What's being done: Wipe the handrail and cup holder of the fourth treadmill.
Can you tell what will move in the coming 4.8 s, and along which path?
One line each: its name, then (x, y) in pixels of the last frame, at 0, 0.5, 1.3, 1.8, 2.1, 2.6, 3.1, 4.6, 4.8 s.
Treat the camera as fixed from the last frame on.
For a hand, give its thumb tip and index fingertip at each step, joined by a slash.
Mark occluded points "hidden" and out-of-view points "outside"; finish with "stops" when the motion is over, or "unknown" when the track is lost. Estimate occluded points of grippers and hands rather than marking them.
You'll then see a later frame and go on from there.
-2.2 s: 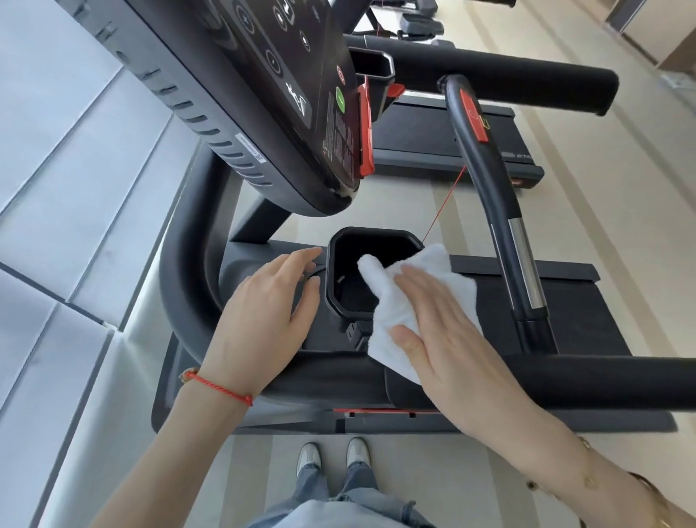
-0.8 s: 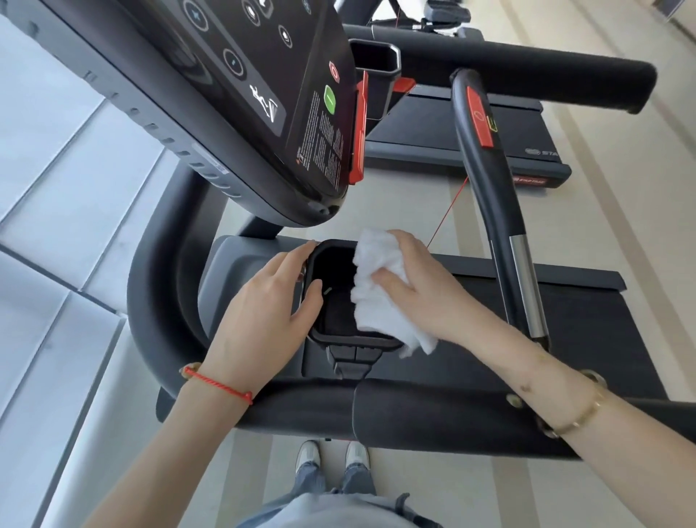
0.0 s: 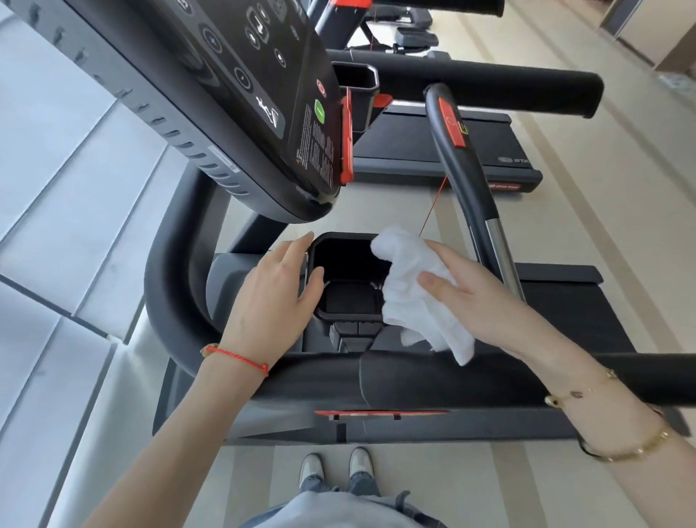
white towel: (419, 296) (409, 349) (523, 371) (677, 376) outside outside outside outside outside
left hand: (319, 268)/(311, 233) (331, 306)/(334, 274) (421, 346)/(430, 330) (569, 352)/(561, 338) (617, 357)/(599, 355) (617, 353)/(586, 365) (610, 352)/(583, 365) outside outside
right hand: (415, 270)/(401, 237) (380, 366)/(380, 318) (512, 362)/(514, 349) (675, 360)/(661, 356) outside/(672, 361) outside outside outside outside

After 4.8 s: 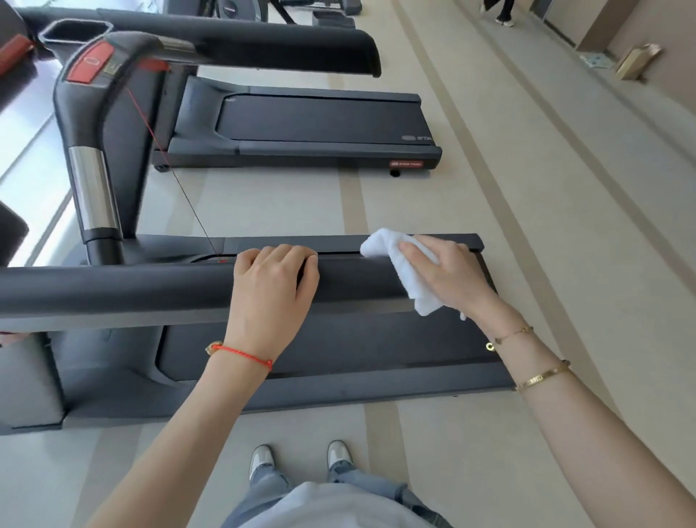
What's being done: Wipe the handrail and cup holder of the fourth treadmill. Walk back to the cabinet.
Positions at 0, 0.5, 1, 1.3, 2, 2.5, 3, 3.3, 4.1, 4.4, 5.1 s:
white towel: (407, 268) (357, 272) (390, 342) (444, 450) outside outside outside outside outside outside outside
left hand: (302, 258)/(308, 266) (284, 270)/(289, 265) (289, 302)/(302, 285) (356, 361)/(371, 346) (599, 451)/(610, 439) outside outside outside outside outside outside
right hand: (405, 241)/(402, 259) (321, 277)/(346, 260) (380, 322)/(388, 307) (451, 429)/(457, 416) outside outside outside outside outside outside outside

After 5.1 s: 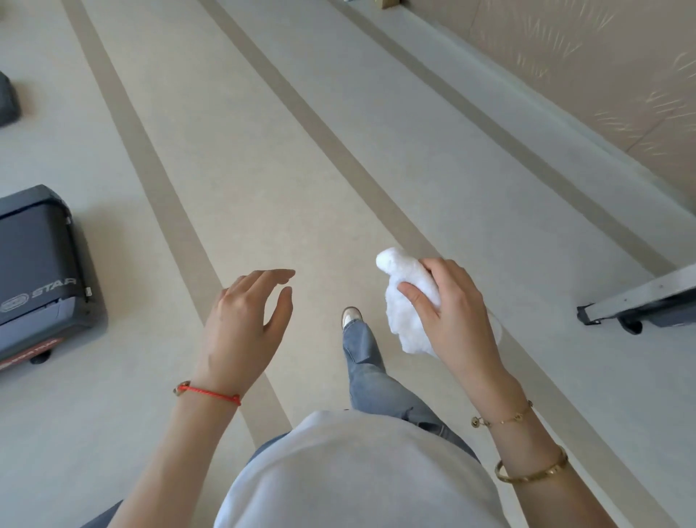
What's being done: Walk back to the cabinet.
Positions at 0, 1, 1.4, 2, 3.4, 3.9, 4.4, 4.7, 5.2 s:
white towel: (413, 302) (311, 5) outside outside outside outside outside outside outside
left hand: (284, 292)/(289, 280) outside outside outside outside outside outside outside outside
right hand: (406, 282)/(416, 286) outside outside outside outside outside outside outside outside

